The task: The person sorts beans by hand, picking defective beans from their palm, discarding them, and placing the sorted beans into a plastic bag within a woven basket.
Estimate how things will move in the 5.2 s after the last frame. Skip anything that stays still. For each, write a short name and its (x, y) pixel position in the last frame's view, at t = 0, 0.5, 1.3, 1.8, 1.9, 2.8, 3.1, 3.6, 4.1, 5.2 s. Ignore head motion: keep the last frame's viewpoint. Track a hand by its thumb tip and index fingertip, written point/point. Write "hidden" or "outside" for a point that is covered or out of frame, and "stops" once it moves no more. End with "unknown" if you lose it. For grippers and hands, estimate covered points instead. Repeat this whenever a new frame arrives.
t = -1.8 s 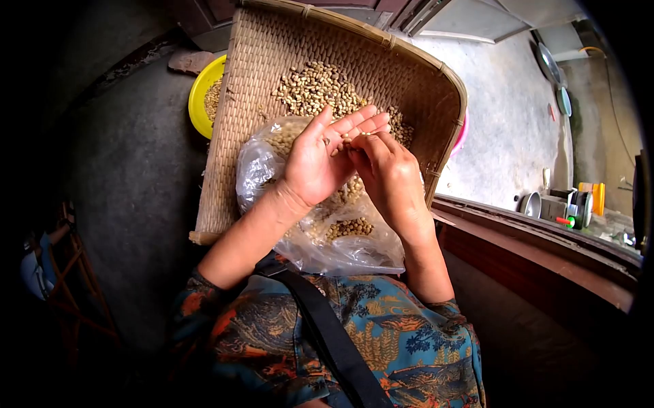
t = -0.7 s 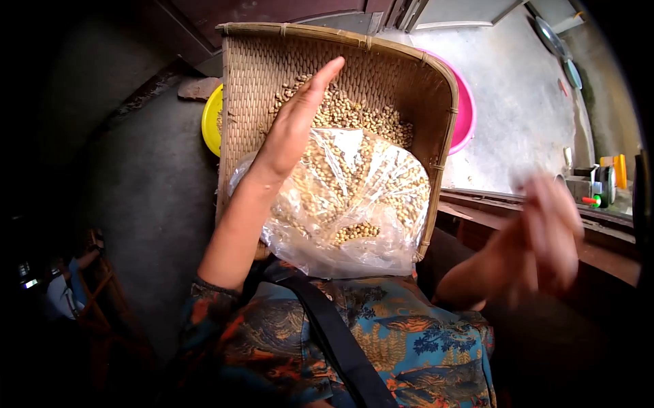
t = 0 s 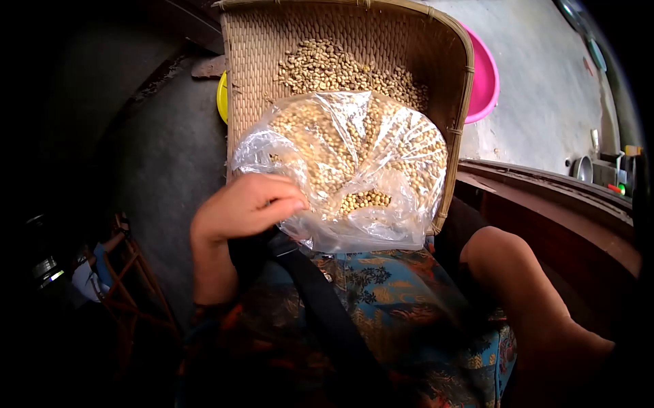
left hand: (297, 199)/(301, 201) (301, 190)/(303, 166) (284, 76)/(279, 71) (285, 72)/(282, 69) (282, 70)/(280, 68) (326, 129)/(339, 96) (389, 101)/(396, 89) (416, 90)/(415, 84) (419, 87)/(421, 88) (353, 142)/(369, 101)

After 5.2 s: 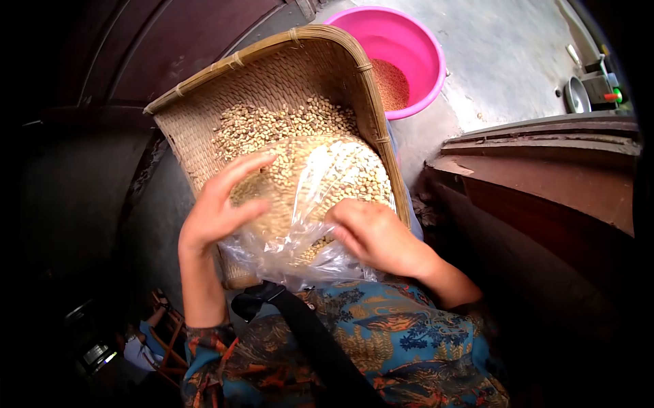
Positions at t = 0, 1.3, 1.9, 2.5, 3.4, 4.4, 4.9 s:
clear plastic bag of beans: (311, 207) (299, 217) (307, 214) (312, 213) (289, 197) (295, 217) (298, 216)
left hand: (268, 205)/(270, 161) (250, 239)/(250, 226) (257, 233)/(258, 222) (269, 240)/(271, 235) (190, 145)/(194, 132) (261, 271)/(237, 233) (273, 235)/(278, 228)
right hand: (336, 231)/(337, 225) (310, 99)/(307, 98) (330, 108)/(306, 93) (334, 95)/(332, 86) (343, 203)/(334, 191) (300, 244)/(283, 223) (277, 277)/(286, 274)

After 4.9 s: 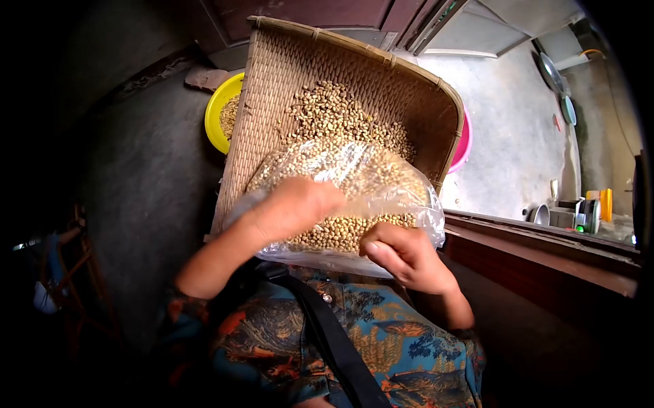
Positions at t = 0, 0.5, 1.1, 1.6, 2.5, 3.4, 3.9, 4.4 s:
handful of beans: hidden hidden (334, 133) (338, 135) (345, 143) (344, 151) stops
left hand: (328, 211)/(338, 206) (348, 180)/(365, 165) (330, 109)/(358, 103) (331, 110)/(361, 103) (338, 116)/(370, 112) (344, 124)/(373, 121) (344, 132)/(370, 129) (339, 129)/(360, 125)
right hand: (367, 246)/(364, 248) (401, 134)/(387, 157) (396, 123)/(396, 109) (347, 169)/(354, 151) (365, 155)/(370, 143) (362, 154)/(365, 135) (363, 154)/(364, 141) (393, 128)/(369, 125)

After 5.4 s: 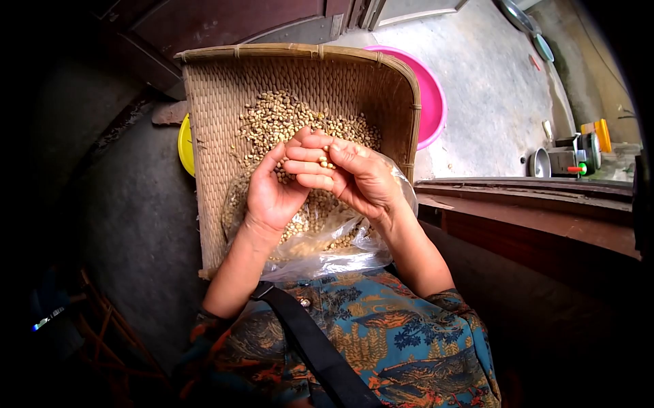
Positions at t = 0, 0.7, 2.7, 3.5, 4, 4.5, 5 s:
handful of beans: (284, 171) (280, 169) (297, 177) (357, 159) (361, 147) (337, 144) (330, 160)
left hand: (278, 146)/(304, 129) (272, 147)/(296, 131) (290, 147)/(317, 137) (353, 121)/(395, 122) (360, 109)/(402, 109) (327, 107)/(371, 104) (321, 123)/(362, 123)
right hand: (337, 142)/(305, 139) (414, 82)/(397, 105) (323, 161)/(311, 151) (408, 142)/(406, 132) (417, 125)/(420, 119) (424, 120)/(425, 104) (353, 160)/(350, 144)

